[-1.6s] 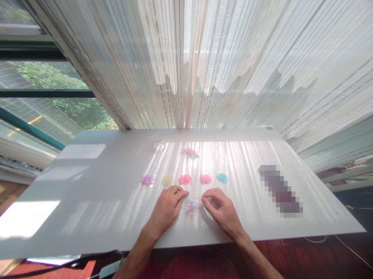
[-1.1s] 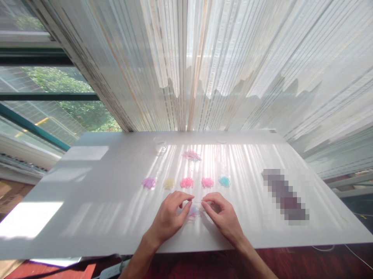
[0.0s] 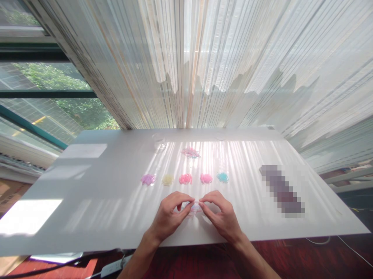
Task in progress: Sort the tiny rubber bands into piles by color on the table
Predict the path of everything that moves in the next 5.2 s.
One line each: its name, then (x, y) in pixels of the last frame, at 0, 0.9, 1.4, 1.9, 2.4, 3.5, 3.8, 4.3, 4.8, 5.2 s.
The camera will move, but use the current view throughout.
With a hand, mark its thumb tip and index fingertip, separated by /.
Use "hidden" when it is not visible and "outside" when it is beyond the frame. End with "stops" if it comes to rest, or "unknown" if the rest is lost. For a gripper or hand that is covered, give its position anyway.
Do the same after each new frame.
tangle of mixed-color rubber bands: (195, 208) (195, 208) (195, 208) (195, 208) (195, 208) (190, 207) (190, 204) stops
coral rubber band: (195, 201) (194, 199) (182, 183) (186, 180) (184, 180) hidden hidden hidden hidden hidden
left hand: (191, 203)/(193, 202) (191, 201)/(192, 201) (179, 184)/(182, 184) (182, 179)/(186, 181) (180, 181)/(183, 181) (187, 210)/(190, 203) (186, 208)/(190, 205) (184, 205)/(188, 207) (187, 211)/(188, 204) (184, 207)/(187, 207)
right hand: (202, 202)/(200, 203) (201, 201)/(199, 200) (203, 198)/(201, 198) (203, 199)/(199, 199) (204, 199)/(199, 200) (195, 211)/(192, 205) (197, 207)/(193, 204) (197, 205)/(193, 204) (200, 204)/(194, 201) (198, 207)/(193, 199)

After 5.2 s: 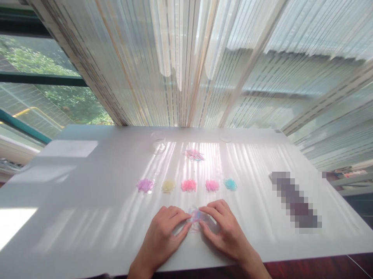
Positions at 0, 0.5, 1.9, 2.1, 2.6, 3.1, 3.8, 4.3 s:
left hand: (188, 220)/(192, 220) (190, 221)/(193, 211) (195, 221)/(198, 221) (195, 222)/(198, 222) (193, 221)/(197, 220) (194, 222)/(198, 222) (192, 220)/(194, 221) (191, 219)/(195, 217)
right hand: (204, 219)/(199, 211) (205, 217)/(198, 217) (206, 220)/(200, 220) (203, 223)/(197, 217) (203, 221)/(199, 219) (202, 222)/(197, 218) (203, 219)/(200, 222) (218, 209)/(216, 211)

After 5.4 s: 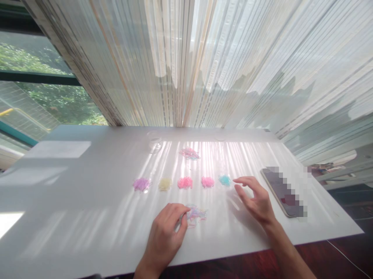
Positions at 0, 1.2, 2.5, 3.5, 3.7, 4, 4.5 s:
left hand: (183, 214)/(191, 212) (187, 213)/(190, 216) (187, 214)/(191, 216) (189, 216)/(192, 209) (192, 220)/(195, 213) (190, 218)/(194, 217) (189, 218)/(194, 217)
right hand: (236, 186)/(233, 184) (199, 213)/(194, 208) (201, 213)/(196, 213) (203, 213)/(198, 215) (203, 212)/(198, 214) (202, 213)/(197, 214) (202, 215)/(197, 213)

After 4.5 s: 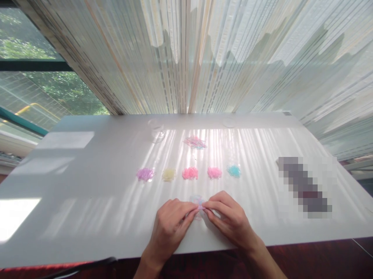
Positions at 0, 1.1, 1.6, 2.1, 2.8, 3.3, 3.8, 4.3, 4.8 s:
pink rubber band: hidden (210, 193) (218, 173) (222, 176) (218, 173) (217, 173) hidden hidden hidden
purple rubber band: hidden hidden hidden hidden hidden hidden hidden (190, 199) (142, 175)
left hand: (194, 210)/(199, 210) (195, 209)/(196, 206) (193, 208)/(196, 207) (189, 206)/(194, 202) (190, 205)/(194, 203) (190, 205)/(195, 204) (191, 205)/(193, 198) (184, 202)/(188, 200) (137, 178)/(138, 176)
right hand: (208, 208)/(202, 207) (217, 195)/(211, 194) (221, 173)/(219, 175) (226, 178)/(223, 177) (220, 172)/(219, 175) (221, 172)/(219, 175) (216, 183)/(213, 185) (207, 200)/(202, 198) (218, 197)/(213, 200)

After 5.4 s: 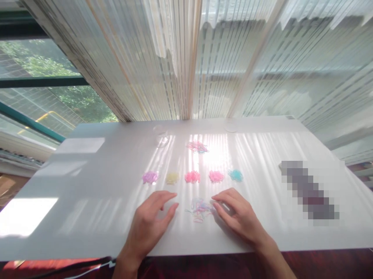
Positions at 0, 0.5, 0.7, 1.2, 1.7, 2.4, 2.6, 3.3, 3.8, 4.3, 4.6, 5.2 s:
left hand: (172, 202)/(175, 196) (193, 206)/(196, 200) (191, 204)/(195, 204) (194, 207)/(196, 209) (201, 210)/(204, 209) (199, 209)/(201, 210) (198, 208)/(200, 208) (196, 208)/(200, 210) (197, 208)/(200, 211) (198, 209)/(200, 211) (197, 208)/(198, 211) (197, 211)/(199, 212)
right hand: (218, 203)/(213, 201) (209, 207)/(205, 203) (210, 206)/(205, 203) (209, 209)/(206, 204) (211, 208)/(208, 208) (212, 208)/(208, 205) (212, 208)/(208, 207) (212, 207)/(209, 207) (214, 207)/(210, 208) (213, 206)/(209, 207) (213, 206)/(209, 208) (212, 208)/(207, 205)

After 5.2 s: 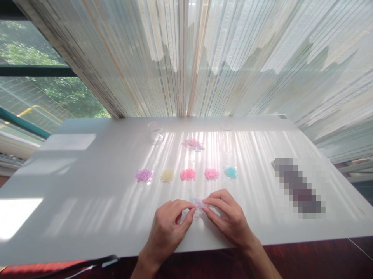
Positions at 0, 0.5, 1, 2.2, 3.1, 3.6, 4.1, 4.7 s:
purple rubber band: hidden (167, 190) (144, 178) hidden hidden hidden hidden hidden
left hand: (192, 209)/(194, 210) (164, 193)/(165, 192) (140, 181)/(139, 180) (191, 205)/(194, 199) (177, 212)/(183, 202) (184, 207)/(189, 205) (188, 214)/(190, 206) (177, 215)/(186, 213)
right hand: (207, 206)/(202, 203) (208, 207)/(204, 204) (209, 206)/(205, 205) (205, 204)/(201, 202) (213, 200)/(198, 191) (215, 205)/(205, 198) (205, 211)/(200, 203) (197, 222)/(195, 223)

